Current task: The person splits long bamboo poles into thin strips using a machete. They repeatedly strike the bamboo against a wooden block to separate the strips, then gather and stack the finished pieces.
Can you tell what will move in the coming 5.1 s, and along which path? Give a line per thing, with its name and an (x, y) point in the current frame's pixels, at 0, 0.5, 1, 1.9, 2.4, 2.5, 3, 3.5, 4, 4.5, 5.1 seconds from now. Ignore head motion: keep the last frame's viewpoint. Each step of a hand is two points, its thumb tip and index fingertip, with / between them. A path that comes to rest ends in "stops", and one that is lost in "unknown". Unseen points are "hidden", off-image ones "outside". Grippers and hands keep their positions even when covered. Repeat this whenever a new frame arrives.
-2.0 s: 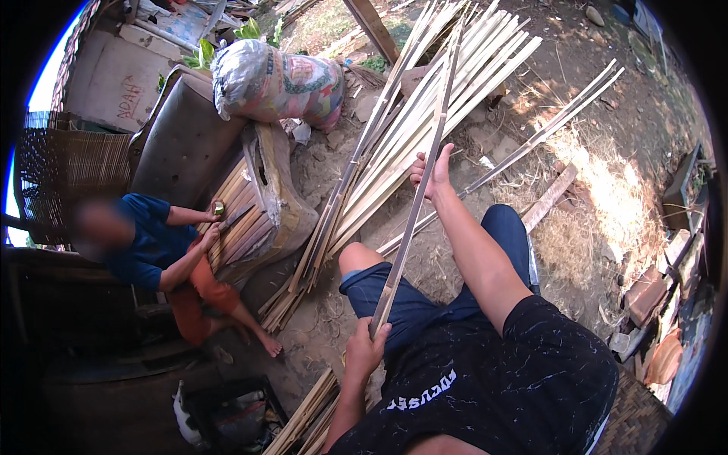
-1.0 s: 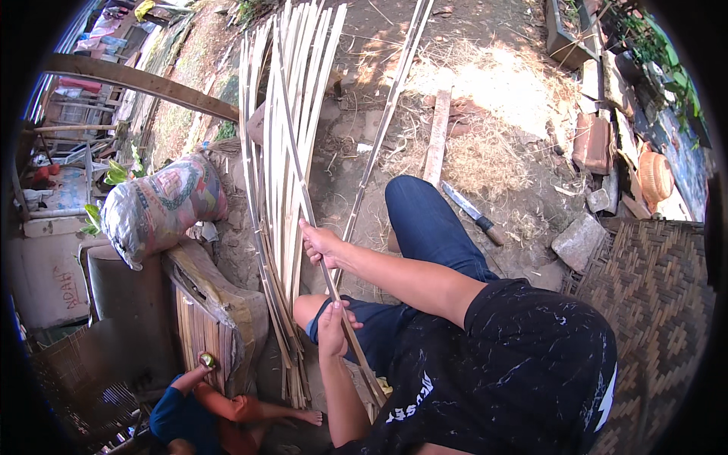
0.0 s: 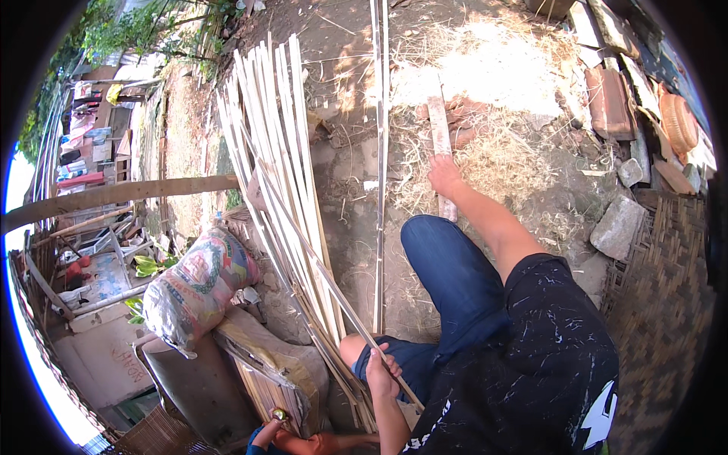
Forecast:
bundle of bamboo strips: (314, 257) (313, 261) (305, 263) (333, 303) (328, 281) (325, 281) (321, 275) (328, 274) (328, 280) (319, 285) (318, 269)
thin bamboo fiber tie: hidden (516, 130) (456, 205) (380, 347) (394, 341) (394, 337) (391, 331) (401, 324) (403, 323) (394, 339) (398, 344)
left hand: (372, 348)/(386, 345) (367, 349)/(381, 346) (368, 351)/(376, 344) (384, 345)/(386, 342) (389, 335)/(397, 335) (386, 335)/(395, 334) (391, 333)/(400, 332) (398, 330)/(408, 330) (398, 330)/(409, 330) (395, 340)/(396, 334) (408, 342)/(402, 335)
right hand: (433, 176)/(430, 173) (511, 122)/(508, 127) (440, 182)/(430, 187) (377, 354)/(374, 350) (391, 356)/(367, 351) (400, 343)/(384, 334) (391, 334)/(397, 325) (398, 317)/(406, 312) (397, 314)/(408, 308) (394, 344)/(394, 334) (394, 347)/(398, 340)

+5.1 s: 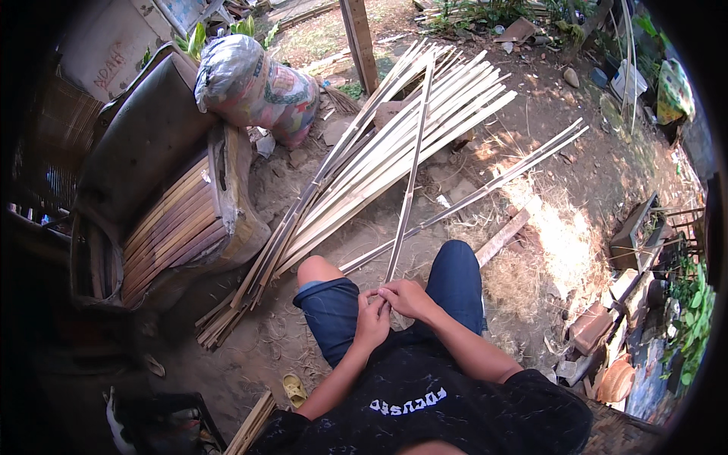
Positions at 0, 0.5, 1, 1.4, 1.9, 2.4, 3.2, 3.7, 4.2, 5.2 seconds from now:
bundle of bamboo strips: (409, 191) (402, 210) (397, 208) (395, 211) (400, 213) (406, 210) (391, 221) (395, 221) (394, 203) hidden
left hand: (388, 301)/(388, 293) (402, 243)/(390, 236) (395, 233)/(382, 236) (390, 232)/(383, 234) (396, 238)/(387, 235) (402, 242)/(397, 241) (368, 279)/(374, 280) (368, 278)/(372, 286) (363, 322)/(342, 310) (354, 244)/(350, 230)
right hand: (380, 292)/(381, 292) (395, 280)/(395, 282) (390, 276)/(389, 277) (383, 281)/(380, 279) (390, 281)/(396, 269) (387, 283)/(389, 283) (379, 263)/(384, 265) (380, 258)/(393, 259) (384, 220)/(380, 223) (481, 339)/(495, 328)

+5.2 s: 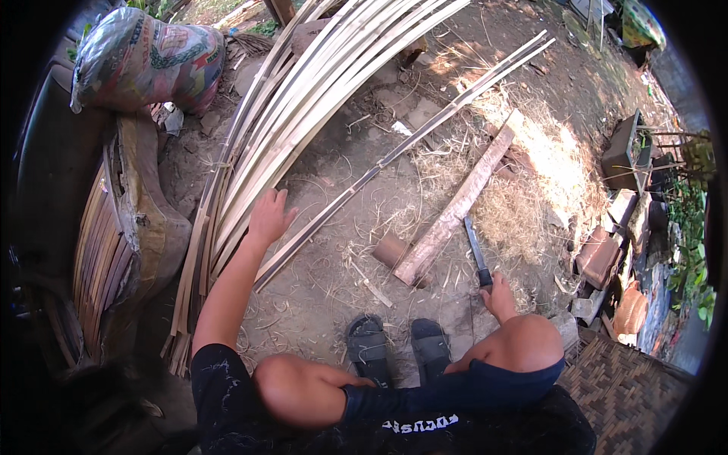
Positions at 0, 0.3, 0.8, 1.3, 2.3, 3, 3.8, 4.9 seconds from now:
machete: (478, 256) (478, 258) (448, 254) (492, 247) (462, 260) (495, 258) (491, 260) (448, 280)
dark bamboo strip: (384, 162) (379, 156) (444, 199) (440, 225) (437, 223) (408, 146) (408, 160) (374, 228)
pale bamboo strip: (384, 162) (379, 157) (447, 201) (446, 231) (454, 237) (414, 256) stops
pale bamboo strip: (384, 162) (379, 156) (443, 198) (440, 225) (438, 223) (409, 144) (408, 158) (471, 88)
left hand: (294, 211)/(284, 193) (312, 234)/(300, 224) (374, 295)/(359, 302) (371, 309)/(356, 317) (361, 309)/(349, 315) (302, 236)/(294, 224) (308, 239)/(302, 246) (385, 151)/(378, 155)
right hand: (483, 293)/(496, 277) (482, 285)/(492, 267) (456, 272)/(461, 249) (485, 258)/(492, 246) (464, 268)/(469, 252) (471, 263)/(469, 258) (469, 265)/(465, 264) (433, 304)/(435, 285)

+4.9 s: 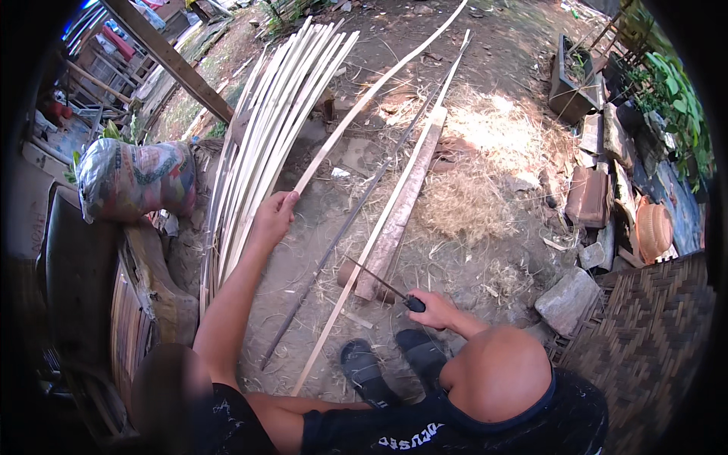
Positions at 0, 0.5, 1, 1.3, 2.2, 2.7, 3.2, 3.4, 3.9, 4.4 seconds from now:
machete: (384, 283) (371, 305) (379, 275) (360, 351) (373, 281) (401, 303) (429, 220) (376, 302) (449, 206) (396, 262)
pale bamboo strip: (350, 116) (414, 204) (418, 198) (413, 197) (416, 196) (413, 204) (404, 216) (405, 217) (395, 232) (388, 232)
left hand: (294, 199)/(296, 204) (408, 216)/(406, 220) (414, 203)/(413, 200) (416, 202)/(413, 204) (414, 204)/(415, 203) (406, 213)/(405, 212) (362, 319)/(371, 327) (349, 318)/(357, 325) (335, 340)/(340, 348) (343, 335)/(347, 349)
right hand: (406, 316)/(404, 298) (412, 333)/(408, 331) (414, 314)/(415, 314) (406, 342)/(407, 341) (409, 310)/(407, 311) (407, 320)/(408, 318) (452, 248)/(451, 225) (420, 270)/(425, 258) (443, 240)/(448, 236) (427, 267)/(431, 259)

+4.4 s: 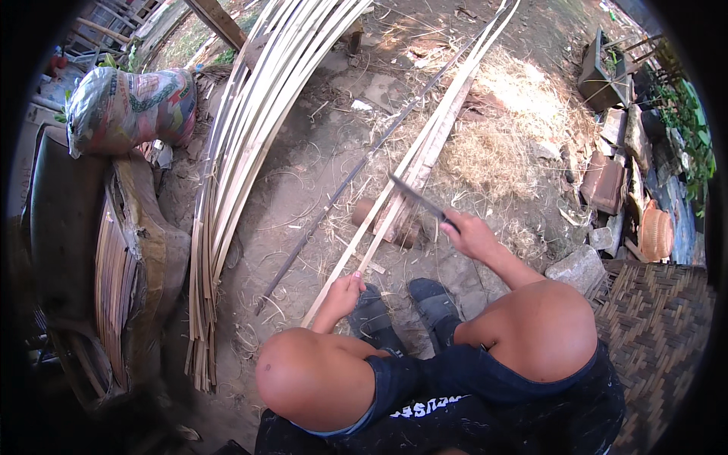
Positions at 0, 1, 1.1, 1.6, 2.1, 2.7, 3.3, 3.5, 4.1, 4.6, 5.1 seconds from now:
machete: (423, 202) (453, 172) (397, 244) (398, 235) (435, 189) (486, 163) (471, 152) (388, 255) (439, 186) (399, 228) (383, 261)
pale bamboo strip: (416, 169) (411, 181) (413, 188) (406, 201) (388, 221) (395, 222) (378, 228) (382, 231) (373, 241) (368, 250) (361, 261)
left hand: (355, 277)/(358, 293) (343, 296)/(339, 307) (350, 286)/(343, 291) (329, 316)/(322, 319) (321, 312)/(322, 323) (318, 316)/(320, 328) (317, 323)/(313, 326) (353, 282)/(347, 283) (317, 316)/(321, 333) (342, 285)/(347, 297) (359, 269)/(352, 274)
right hand: (457, 212)/(459, 205) (461, 203)/(464, 196) (432, 251)/(431, 237) (439, 234)/(440, 221) (446, 218)/(447, 206) (479, 187)/(484, 184) (477, 177)/(482, 176) (430, 248)/(432, 234) (445, 223)/(447, 210) (434, 238)/(433, 223) (424, 263)/(423, 245)

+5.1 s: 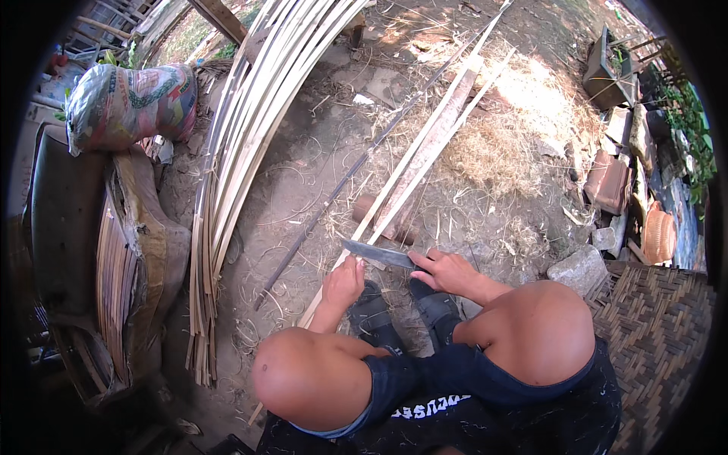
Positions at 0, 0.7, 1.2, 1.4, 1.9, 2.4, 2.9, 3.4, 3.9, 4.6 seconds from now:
machete: (384, 256) (411, 209) (457, 168) (421, 198) (481, 165) (439, 173) (384, 249) (457, 175) (474, 151) (476, 155)
pale bamboo strip: (362, 256) (354, 265) (346, 278) (342, 287) (340, 276) (338, 283) (341, 282) (322, 311) (316, 283) (330, 269)
left hand: (360, 265)/(353, 269) (350, 270)/(353, 289) (330, 298)/(334, 314) (333, 300)/(335, 314) (352, 267)/(348, 274) (349, 268)/(348, 283) (348, 265)/(350, 287) (318, 308)/(322, 325) (349, 226)/(349, 238) (324, 273)/(320, 281)
right hand: (426, 259)/(426, 240) (440, 227)/(441, 213) (460, 199)/(464, 194) (456, 207)/(459, 197) (482, 195)/(487, 186) (449, 204)/(451, 192) (424, 250)/(425, 234) (462, 201)/(466, 192) (478, 172)/(480, 160) (487, 177)/(489, 169)

